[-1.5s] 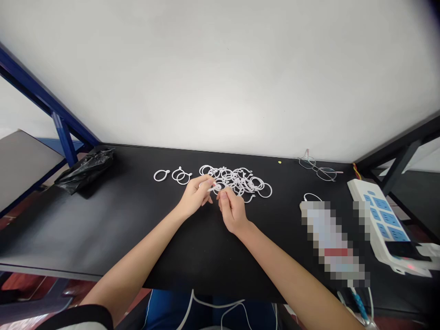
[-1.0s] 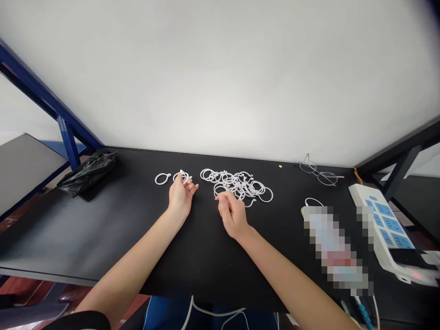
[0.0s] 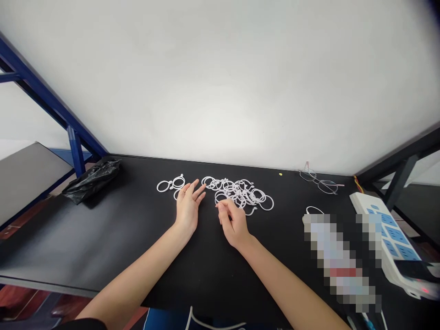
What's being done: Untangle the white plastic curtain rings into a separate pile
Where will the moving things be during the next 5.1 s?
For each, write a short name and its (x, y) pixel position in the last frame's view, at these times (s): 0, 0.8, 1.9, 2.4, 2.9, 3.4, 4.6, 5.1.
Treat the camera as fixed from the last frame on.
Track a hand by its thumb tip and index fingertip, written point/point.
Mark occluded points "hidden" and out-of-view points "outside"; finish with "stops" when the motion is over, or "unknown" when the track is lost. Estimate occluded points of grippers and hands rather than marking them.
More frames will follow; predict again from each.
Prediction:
white plastic curtain ring: (208, 182) (209, 182) (207, 192) (213, 198) (213, 200) (209, 200) (207, 204) (208, 204)
left hand: (195, 184)/(192, 184) (215, 197)/(214, 185) (213, 193)/(214, 190) (212, 199)/(216, 195) (216, 190)/(218, 194) (219, 194)/(219, 199) (211, 189)/(209, 204) (212, 189)/(209, 206)
right hand: (220, 206)/(216, 211) (221, 206)/(217, 213) (221, 204)/(222, 198) (221, 203)/(220, 198) (221, 205)/(221, 206) (220, 205)/(219, 208) (215, 210)/(216, 217) (215, 210)/(216, 218)

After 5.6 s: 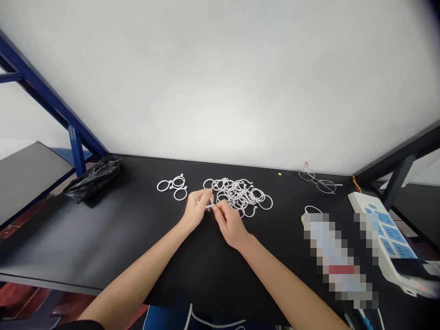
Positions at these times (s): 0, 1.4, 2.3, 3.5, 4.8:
white plastic curtain ring: (208, 204) (165, 186) (157, 186) (150, 185) (150, 185)
white plastic curtain ring: (208, 184) (208, 184) (208, 184) (206, 184) (214, 193)
left hand: (212, 189)/(212, 204) (173, 183)/(184, 173) (164, 178)/(185, 172) (210, 189)/(209, 191) (218, 195)/(220, 190)
right hand: (215, 208)/(216, 216) (225, 201)/(221, 204) (225, 201)/(220, 205) (224, 201)/(219, 207) (226, 200)/(225, 204)

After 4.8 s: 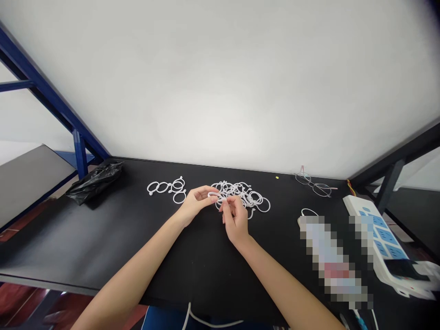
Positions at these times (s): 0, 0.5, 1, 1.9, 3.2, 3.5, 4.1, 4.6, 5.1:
white plastic curtain ring: (214, 195) (215, 193) (217, 194) (219, 195) (180, 188) (175, 189) stops
left hand: (217, 197)/(219, 192) (215, 191)/(220, 193) (215, 189)/(223, 192) (218, 191)/(225, 194) (190, 183)/(201, 179) (181, 183)/(195, 180) (178, 185)/(187, 186) (183, 186)/(181, 193) (185, 188)/(187, 184)
right hand: (224, 202)/(224, 206) (221, 203)/(223, 214) (220, 204)/(222, 218) (223, 207)/(219, 217) (218, 204)/(220, 218) stops

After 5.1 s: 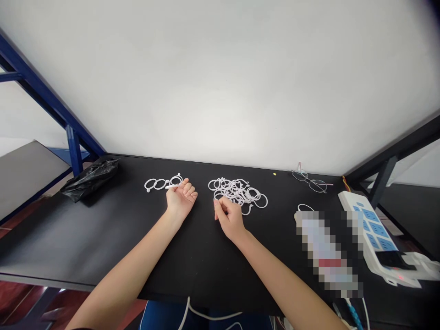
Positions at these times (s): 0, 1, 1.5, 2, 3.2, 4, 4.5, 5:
white plastic curtain ring: (171, 187) (162, 195) stops
white plastic curtain ring: (214, 184) (213, 185) (207, 188) (206, 185) (209, 195) (211, 197) stops
left hand: (183, 184)/(185, 180) (208, 191)/(208, 184) (211, 198)/(215, 195) (208, 190)/(209, 192) (211, 183)/(207, 197) (209, 184)/(216, 198) stops
right hand: (215, 201)/(219, 216) (215, 201)/(219, 215) (215, 202)/(218, 215) (215, 202)/(219, 216) (217, 200)/(219, 199) (215, 201)/(218, 208) (217, 201)/(219, 213) (219, 201)/(219, 213)

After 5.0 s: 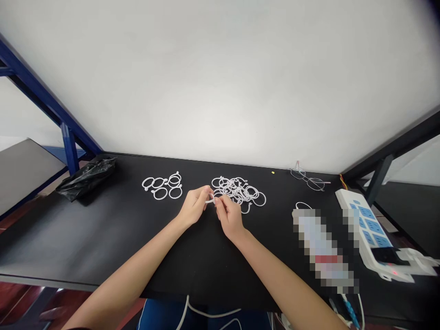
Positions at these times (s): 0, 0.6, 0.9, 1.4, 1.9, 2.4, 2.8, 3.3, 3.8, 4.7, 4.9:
white plastic curtain ring: (210, 198) (210, 198) (210, 198) (210, 199) (212, 198) (210, 196) (211, 197) (214, 195) (187, 181) (168, 184) (168, 187)
left hand: (208, 185)/(213, 199) (209, 187)/(213, 199) (209, 186)/(213, 199) (208, 185)/(214, 200) (215, 189)/(217, 200) (219, 195)/(223, 195) (222, 203)/(226, 196) (217, 188)/(218, 208) (188, 169)/(196, 182) (176, 177)/(183, 177) (183, 174)/(187, 177)

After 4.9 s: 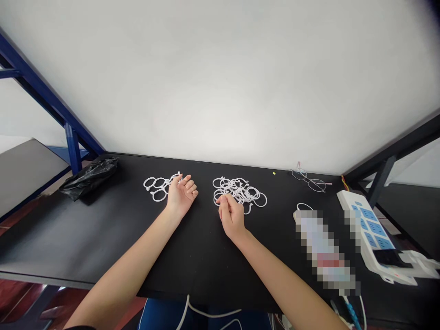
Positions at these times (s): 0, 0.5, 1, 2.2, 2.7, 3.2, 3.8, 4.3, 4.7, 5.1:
white plastic curtain ring: (218, 182) (218, 182) (218, 182) (213, 181) (213, 182) (213, 182) (213, 183) (213, 182) (213, 181) (205, 183)
left hand: (185, 175)/(188, 178) (213, 195)/(218, 187) (217, 198)/(219, 191) (217, 197)/(218, 189) (216, 196)/(219, 192) (216, 196)/(219, 193) (216, 196)/(219, 193) (216, 196)/(218, 193) (212, 191)/(216, 191) (205, 187)/(207, 195)

